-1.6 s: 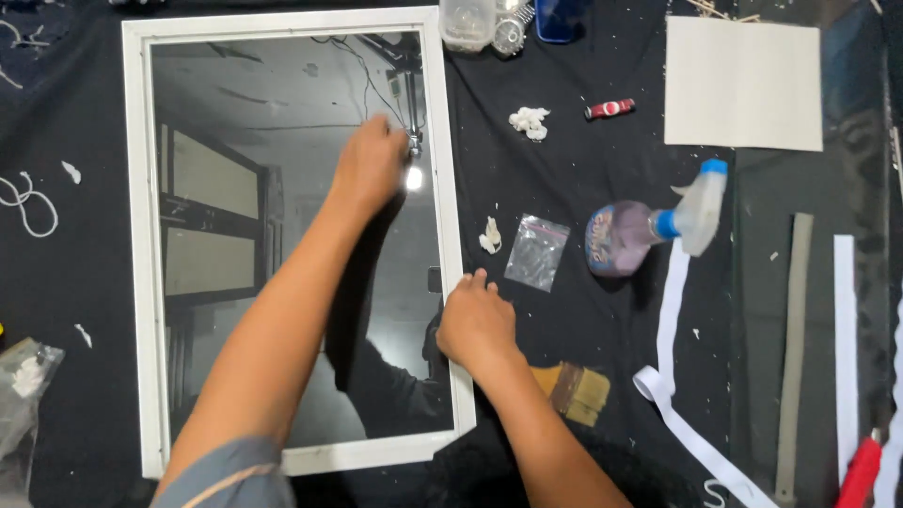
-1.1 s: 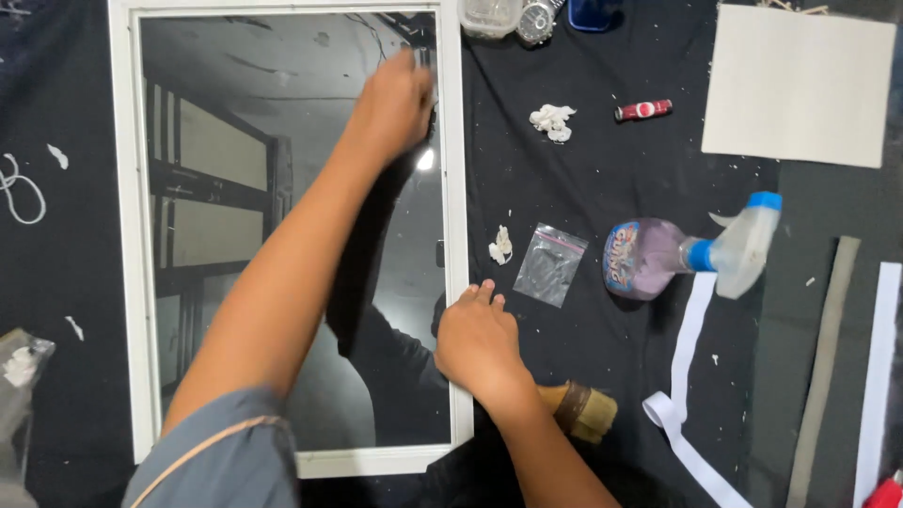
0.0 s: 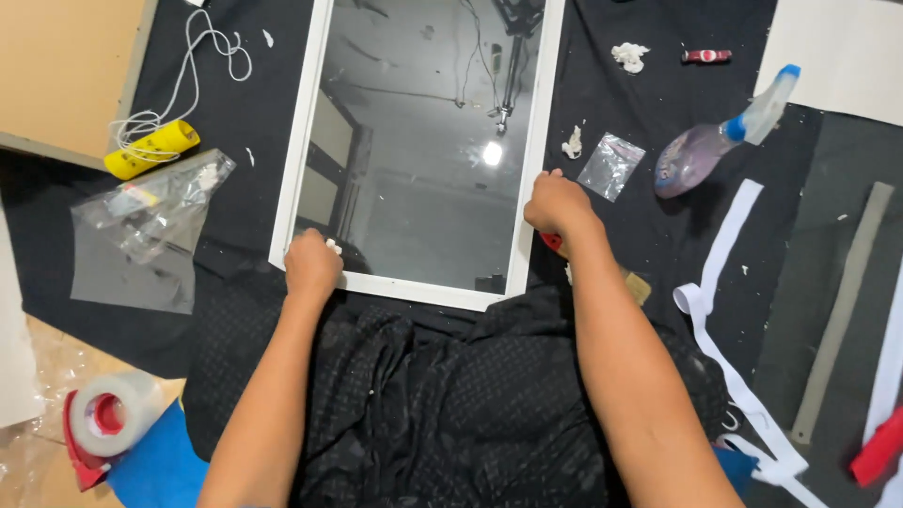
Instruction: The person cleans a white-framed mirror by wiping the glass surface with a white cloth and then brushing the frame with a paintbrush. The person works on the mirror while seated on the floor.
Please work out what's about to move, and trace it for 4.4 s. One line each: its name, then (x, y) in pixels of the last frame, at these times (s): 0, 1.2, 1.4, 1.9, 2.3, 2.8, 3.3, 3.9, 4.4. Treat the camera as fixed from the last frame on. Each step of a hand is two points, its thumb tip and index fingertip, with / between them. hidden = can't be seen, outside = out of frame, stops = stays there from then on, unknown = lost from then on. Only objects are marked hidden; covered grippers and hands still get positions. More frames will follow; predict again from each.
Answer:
small crumpled white tissue: (333, 247) (403, 231) (384, 221) (334, 196) (347, 177) (362, 154) (421, 131) (402, 90) (386, 55)
left hand: (331, 254)/(326, 249) (397, 233)/(398, 235) (511, 249)/(509, 249) (338, 204)/(337, 202) (511, 215)/(510, 210) (364, 163)/(365, 161) (415, 136)/(419, 138) (523, 138)/(523, 139) (385, 67)/(385, 60)
right hand: (539, 213)/(548, 182) (537, 213)/(552, 189) (532, 211)/(551, 190) (539, 207)/(548, 199) (535, 207)/(542, 214) (537, 201)/(540, 204) (535, 203)/(550, 183) (523, 205)/(539, 186) (515, 217)/(538, 191)

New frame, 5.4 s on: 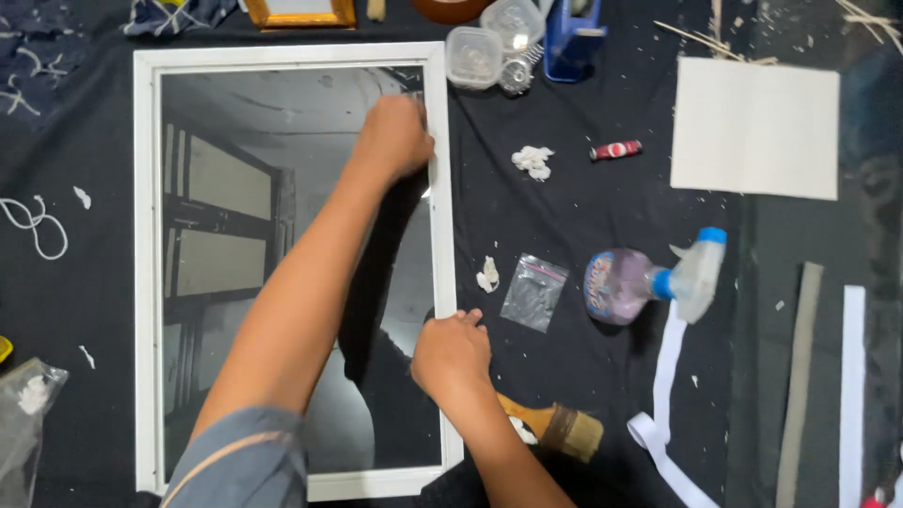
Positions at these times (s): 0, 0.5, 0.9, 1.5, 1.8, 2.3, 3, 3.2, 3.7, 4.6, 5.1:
white-framed glass mirror: (296, 268) (304, 286) (292, 290) (273, 315) (258, 334) (227, 349) (176, 383) (158, 409) (173, 381) (157, 385) (143, 409)
paintbrush with red-tipped wooden handle: (555, 425) (555, 425) (555, 425) (555, 425) (555, 425) (555, 425) (532, 411) (578, 399) outside outside (371, 450)
small crumpled white tissue: (445, 220) (554, 241) stops
left hand: (431, 130)/(426, 123) (193, 341)/(151, 327) (178, 428)/(149, 436) (129, 452)/(128, 460) (70, 494)/(99, 488) outside outside outside outside outside outside
right hand: (435, 354)/(448, 325) (443, 334)/(459, 320) (429, 411)/(457, 429) (435, 417)/(473, 409) (441, 413)/(471, 393) (449, 382)/(458, 380) (543, 434)/(542, 398) (532, 372)/(576, 362) outside outside (355, 446)/(368, 432)

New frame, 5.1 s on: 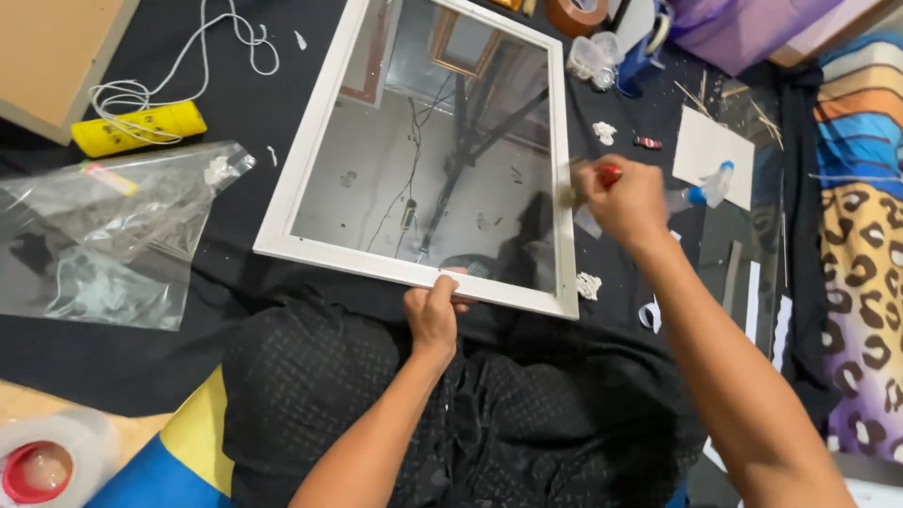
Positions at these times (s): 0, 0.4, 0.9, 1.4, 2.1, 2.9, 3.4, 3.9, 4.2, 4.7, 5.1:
white-framed glass mirror: (435, 141) (439, 146) (439, 147) (440, 139) (440, 158) (444, 156) (446, 156) (436, 153) (440, 145) (438, 154) (441, 162)
paintbrush with red-tipped wooden handle: (595, 178) (528, 137) (311, 85) (272, 47) outside outside outside (549, 50) (549, 106) (405, 35) outside
right hand: (579, 181)/(581, 180) (526, 143)/(522, 148) (397, 106)/(392, 119) (362, 88)/(355, 104) (391, 3)/(395, 9) outside outside (566, 27)/(576, 36) (553, 113)/(575, 126) (438, 24)/(428, 32) outside

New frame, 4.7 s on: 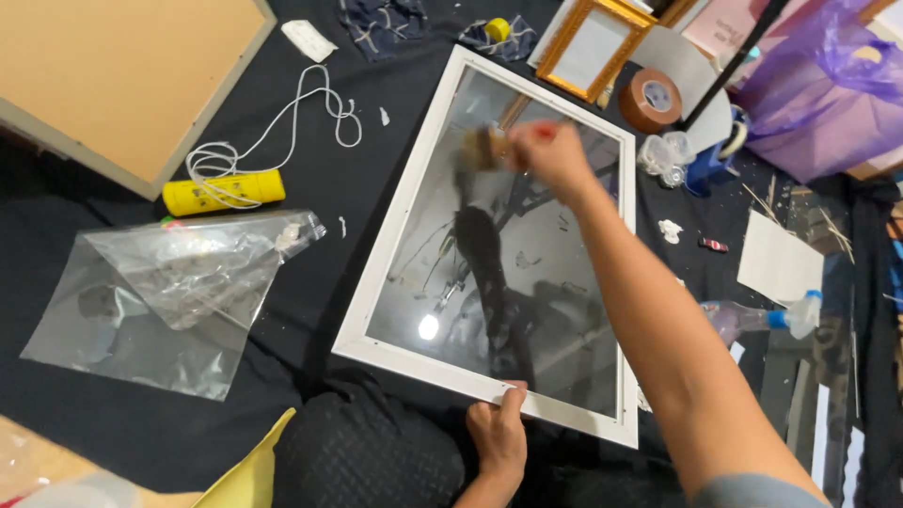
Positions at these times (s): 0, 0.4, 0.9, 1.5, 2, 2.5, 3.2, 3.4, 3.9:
paintbrush with red-tipped wooden handle: (501, 144) (492, 74) (500, 163) (674, 390) (704, 382) stops
crumpled white tissue: (669, 230) (669, 230) (669, 230) (669, 230) (669, 230) (668, 232) (626, 286) (599, 400) outside
left hand: (516, 392)/(527, 392) (521, 390)/(525, 408) (517, 399)/(526, 399) (508, 391)/(481, 392) (531, 412)/(527, 416) (458, 273)/(453, 276) (529, 315)/(525, 305) (602, 422)/(594, 394) outside
right hand: (528, 129)/(516, 134) (494, 72)/(487, 82) (538, 143)/(534, 157) (638, 380)/(644, 363) (648, 365)/(647, 348) (671, 255)/(664, 230) (628, 295)/(636, 281) (605, 407)/(611, 391) outside

